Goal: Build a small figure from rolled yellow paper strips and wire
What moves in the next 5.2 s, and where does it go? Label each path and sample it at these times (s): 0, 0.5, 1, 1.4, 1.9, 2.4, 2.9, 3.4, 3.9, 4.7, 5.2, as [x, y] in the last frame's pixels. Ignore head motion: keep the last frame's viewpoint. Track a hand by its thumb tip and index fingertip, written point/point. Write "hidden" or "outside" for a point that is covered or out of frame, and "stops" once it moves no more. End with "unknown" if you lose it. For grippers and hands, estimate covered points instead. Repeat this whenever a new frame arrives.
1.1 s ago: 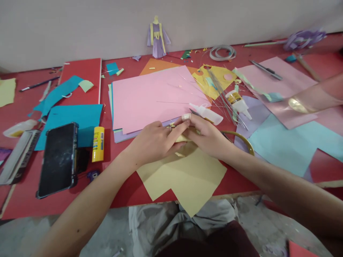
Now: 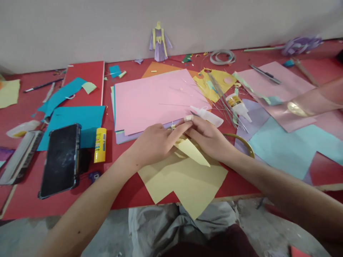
small yellow paper piece: [192, 151] [190, 146] [182, 139] [185, 140] [176, 127] [178, 123] [179, 126] [179, 130] [179, 131] [182, 135] [183, 137]
wire figure with rolled yellow paper limbs: [174, 132] [175, 139] [175, 134] [177, 136] [166, 129] [171, 132] [170, 133] [171, 135] [171, 136] stops
left hand: [177, 140]/[189, 123] [176, 136]/[191, 108] [169, 132]/[182, 107] [177, 135]/[189, 107] [161, 124]/[171, 98] [162, 125]/[171, 104] [166, 130]/[170, 107] [169, 133]/[173, 114] [167, 133]/[174, 119] [167, 132]/[173, 122] [167, 133]/[173, 125]
right hand: [184, 128]/[183, 133] [189, 122]/[188, 134] [180, 135]/[177, 127] [182, 134]/[177, 127] [184, 139]/[179, 132] [184, 127]/[186, 135] [180, 134]/[180, 136] [177, 138]/[173, 137] [176, 138]/[172, 138] [176, 142]/[173, 139] [176, 144]/[174, 140]

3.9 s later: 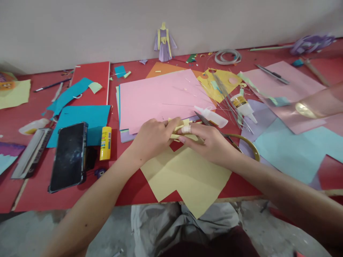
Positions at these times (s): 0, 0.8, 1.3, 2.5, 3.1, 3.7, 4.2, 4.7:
small yellow paper piece: [183, 131] [186, 135] [187, 137] [187, 137] [187, 138] [187, 138] [188, 130] [192, 122]
wire figure with rolled yellow paper limbs: [174, 136] [174, 136] [174, 138] [175, 137] [175, 138] [176, 138] [179, 138] [183, 134]
left hand: [171, 132]/[178, 119] [171, 132]/[177, 122] [171, 133]/[176, 125] [172, 132]/[177, 124] [172, 132]/[176, 124] [171, 133]/[177, 123] [183, 135]/[191, 121] [181, 137]/[198, 121]
right hand: [180, 137]/[176, 138] [179, 142]/[176, 138] [180, 144]/[177, 140] [180, 145]/[178, 139] [181, 145]/[178, 138] [180, 145]/[179, 139] [183, 142]/[187, 144] [188, 139]/[189, 137]

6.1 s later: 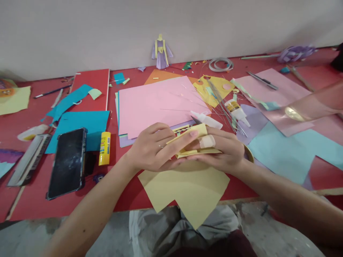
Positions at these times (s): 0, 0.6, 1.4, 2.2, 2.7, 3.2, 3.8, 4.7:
small yellow paper piece: [194, 140] [189, 126] [197, 120] [185, 125] [205, 111] [199, 115] [193, 118] [189, 123]
wire figure with rolled yellow paper limbs: [179, 134] [182, 144] [170, 146] [180, 153] [181, 130] [179, 125] [176, 124] [176, 127]
left hand: [186, 162]/[200, 132] [180, 138]/[188, 114] [167, 140]/[184, 111] [175, 150]/[202, 132] [178, 125]/[181, 109] [180, 126]/[186, 118] [176, 122]/[182, 116] [180, 127]/[188, 123]
right hand: [190, 157]/[189, 154] [188, 126]/[195, 141] [213, 104]/[206, 126] [188, 136]/[181, 137] [203, 114]/[201, 118] [197, 118]/[196, 122] [193, 122]/[189, 124] [186, 127]/[182, 127]

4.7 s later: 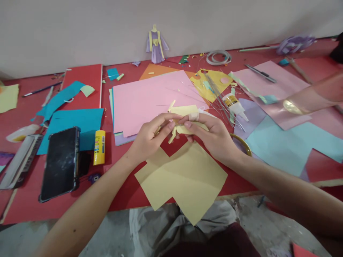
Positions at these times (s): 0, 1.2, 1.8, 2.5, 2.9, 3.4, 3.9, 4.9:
small yellow paper piece: [186, 119] [187, 124] [188, 127] [186, 121] [186, 124] [187, 124] [184, 123] [178, 124]
wire figure with rolled yellow paper limbs: [173, 124] [174, 125] [174, 127] [176, 124] [178, 126] stops
left hand: [176, 124]/[185, 119] [176, 130]/[185, 124] [181, 135]/[190, 129] [182, 140]/[190, 129] [187, 148]/[193, 127] [189, 150]/[192, 127] [187, 146]/[190, 128] [185, 146]/[188, 134]
right hand: [183, 123]/[178, 123] [180, 126]/[176, 120] [179, 131]/[174, 123] [181, 133]/[173, 123] [184, 131]/[174, 125] [185, 131]/[175, 126] [185, 133]/[174, 129] [185, 139]/[184, 140]

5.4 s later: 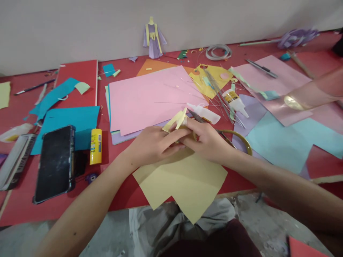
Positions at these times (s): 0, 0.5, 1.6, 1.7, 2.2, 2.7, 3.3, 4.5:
small yellow paper piece: [175, 122] [176, 121] [176, 121] [176, 121] [176, 120] [176, 120] [176, 121] [189, 122]
wire figure with rolled yellow paper limbs: [179, 125] [180, 127] [181, 129] [181, 128] [181, 128] [181, 128] [181, 128] [172, 120]
left hand: [180, 143]/[185, 133] [183, 144]/[186, 133] [183, 144]/[184, 133] [183, 145]/[185, 133] [182, 144]/[185, 133] [182, 144]/[185, 132] [182, 144]/[184, 133] [181, 139]/[181, 104]
right hand: [183, 138]/[179, 137] [185, 137]/[178, 135] [188, 137]/[173, 131] [188, 137]/[173, 131] [187, 136]/[171, 129] [187, 136]/[172, 129] [188, 136]/[171, 130] [190, 116]/[181, 118]

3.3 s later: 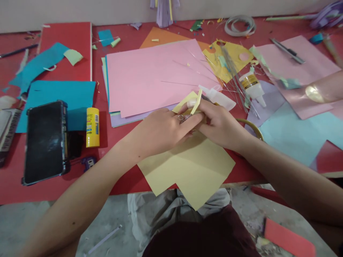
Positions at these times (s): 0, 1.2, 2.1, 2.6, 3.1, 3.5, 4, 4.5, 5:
small yellow paper piece: [186, 104] [206, 103] [207, 103] [205, 109] [208, 109] [203, 104] [201, 102] [200, 105] [204, 114]
wire figure with rolled yellow paper limbs: [191, 113] [186, 99] [186, 98] [184, 104] [185, 106] [182, 105] [180, 99] [179, 97] [182, 100]
left hand: [191, 131]/[194, 118] [194, 123]/[200, 79] [190, 115]/[197, 76] [191, 113]/[197, 74] [193, 111]/[196, 74] [192, 109]/[195, 71] [185, 104]/[189, 74] [181, 97]/[187, 79] [187, 102]/[195, 96]
right hand: [198, 123]/[180, 114] [208, 96]/[197, 98] [202, 104]/[199, 84] [199, 109]/[192, 96] [207, 104]/[196, 93] [200, 102]/[203, 70] [210, 94]/[207, 109] [195, 106]/[190, 111] [197, 102]/[191, 110]

